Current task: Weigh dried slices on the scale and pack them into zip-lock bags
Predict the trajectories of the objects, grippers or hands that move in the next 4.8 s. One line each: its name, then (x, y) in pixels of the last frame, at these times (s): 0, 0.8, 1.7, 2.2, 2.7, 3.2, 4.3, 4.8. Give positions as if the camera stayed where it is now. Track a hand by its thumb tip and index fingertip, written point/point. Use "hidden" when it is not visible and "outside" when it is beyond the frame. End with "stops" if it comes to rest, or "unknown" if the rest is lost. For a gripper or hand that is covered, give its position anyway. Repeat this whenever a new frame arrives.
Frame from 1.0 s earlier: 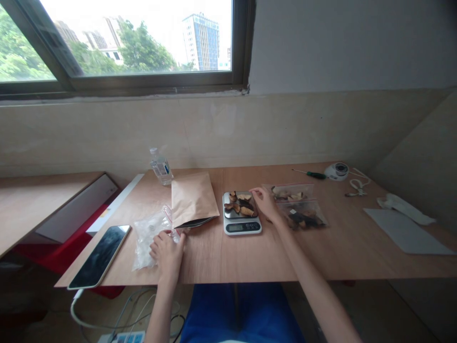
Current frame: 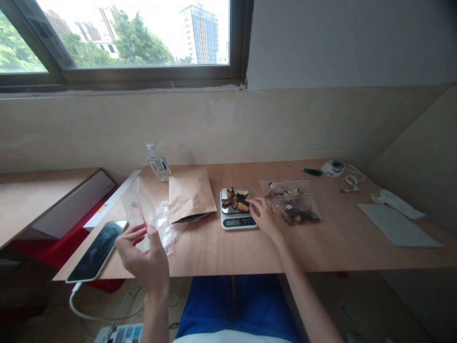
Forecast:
clear zip-lock bag with red seal: (158, 222) (168, 207) (169, 206) (168, 205) (168, 205) (167, 207) (216, 212) (207, 192)
large tan dried slice: (243, 207) (243, 208) (268, 202) hidden hidden hidden (256, 201) (256, 201)
right hand: (252, 208)/(246, 201) (243, 213)/(242, 203) (268, 203)/(268, 197) (265, 216)/(262, 210) (251, 208)/(249, 207) (249, 207)/(245, 206) (228, 220)/(228, 231) (244, 204)/(244, 197)

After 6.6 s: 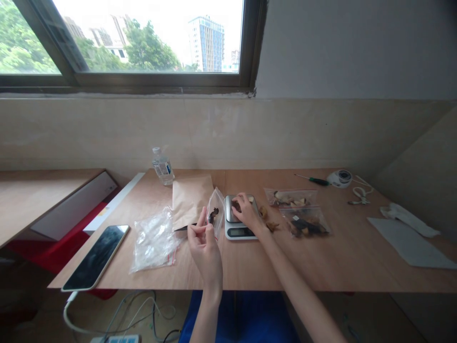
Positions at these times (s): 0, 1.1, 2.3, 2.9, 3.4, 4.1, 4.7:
clear zip-lock bag with red seal: (215, 212) (221, 219) (227, 219) (230, 231) (242, 228) (245, 238) (246, 238)
bunch of curled brown dried slices: (236, 205) (221, 217) (226, 223) hidden hidden hidden hidden
pale dried slice: (251, 199) (251, 199) (237, 203) hidden hidden hidden hidden
left hand: (209, 224)/(208, 235) (215, 225)/(214, 235) (213, 223)/(209, 235) (210, 225)/(210, 232) (219, 226)/(227, 219) (218, 224)/(221, 222) (221, 229)/(222, 227)
right hand: (235, 207)/(232, 203) (228, 207)/(223, 202) (238, 203)/(235, 197) (251, 212)/(241, 207) (267, 215)/(263, 215) (272, 224)/(263, 221) (272, 226)/(268, 221)

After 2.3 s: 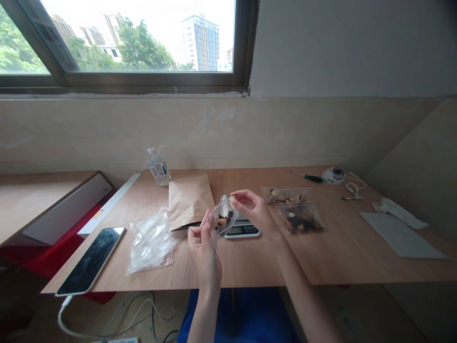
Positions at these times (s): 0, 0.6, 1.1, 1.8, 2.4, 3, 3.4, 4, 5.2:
clear zip-lock bag with red seal: (223, 217) (226, 229) (238, 227) (243, 238) (244, 238) (236, 243) (237, 242) (235, 247) (280, 237)
left hand: (209, 221)/(205, 233) (206, 223)/(206, 231) (215, 224)/(223, 217) (214, 222)/(218, 221) (217, 227)/(219, 226) (225, 232)/(226, 231) (226, 233)/(227, 232) (222, 233)/(222, 234) (230, 231)/(239, 230)
right hand: (234, 201)/(231, 195) (246, 209)/(237, 205) (262, 212)/(259, 212) (267, 221)/(259, 218) (268, 223)/(264, 218) (234, 225)/(231, 234) (240, 226)/(236, 234) (241, 231)/(241, 235) (298, 215)/(294, 216)

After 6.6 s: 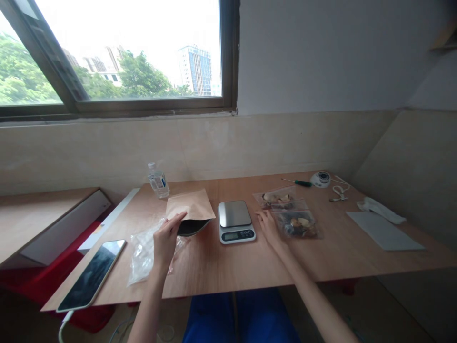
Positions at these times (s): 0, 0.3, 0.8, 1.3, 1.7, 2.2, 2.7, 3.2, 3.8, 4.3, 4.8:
brown kraft paper pouch: (190, 210) (192, 208) (193, 209) (199, 212) stops
left hand: (180, 221)/(185, 213) (181, 217)/(187, 210) (185, 210)/(188, 204) (196, 224)/(198, 218) (195, 225)/(198, 218) (190, 218)/(192, 211) (190, 218)/(193, 212) (195, 222)/(199, 216) (193, 229)/(198, 221) (189, 225)/(193, 217) (188, 227)/(191, 220)

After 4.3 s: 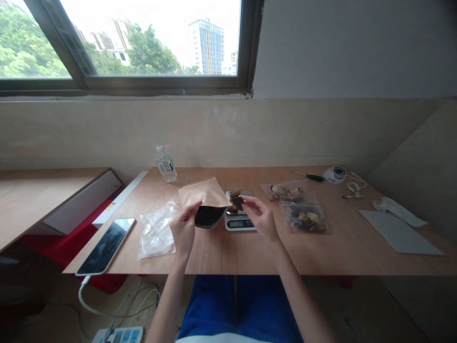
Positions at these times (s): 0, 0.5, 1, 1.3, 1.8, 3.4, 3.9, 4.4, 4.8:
left hand: (197, 209)/(200, 203) (195, 211)/(198, 205) (196, 211)/(199, 205) (195, 211)/(199, 205) (195, 211)/(199, 205) (203, 220)/(206, 213) (204, 217)/(207, 210) (199, 213)/(202, 206) (197, 213)/(201, 207)
right hand: (244, 206)/(240, 198) (247, 195)/(243, 192) (251, 196)/(247, 195) (256, 194)/(251, 191) (257, 197)/(255, 193) (204, 211)/(196, 205) (215, 224)/(204, 217) (253, 217)/(250, 214) (247, 215)/(243, 211)

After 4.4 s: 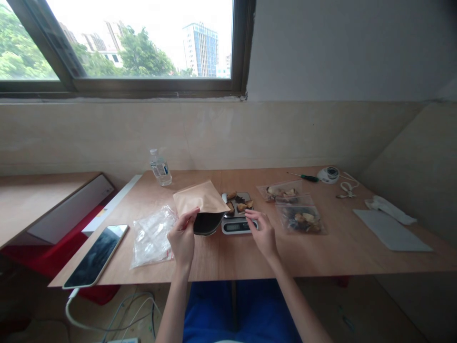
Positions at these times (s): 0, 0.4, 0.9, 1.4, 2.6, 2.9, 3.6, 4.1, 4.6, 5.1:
brown kraft paper pouch: (201, 202) (200, 202) (196, 192) (198, 194) (201, 202) (202, 203) (202, 203) (201, 203) (204, 202) (202, 206)
left hand: (194, 217)/(197, 210) (193, 218)/(196, 211) (190, 206)/(194, 202) (190, 209)/(195, 205) (196, 213)/(198, 208) (198, 212)/(199, 209) (193, 208)/(194, 204) (193, 209)/(193, 205) (198, 211)/(199, 208) (199, 224)/(200, 221)
right hand: (249, 219)/(246, 217) (244, 218)/(239, 213) (263, 224)/(257, 222) (257, 220)/(252, 212) unknown

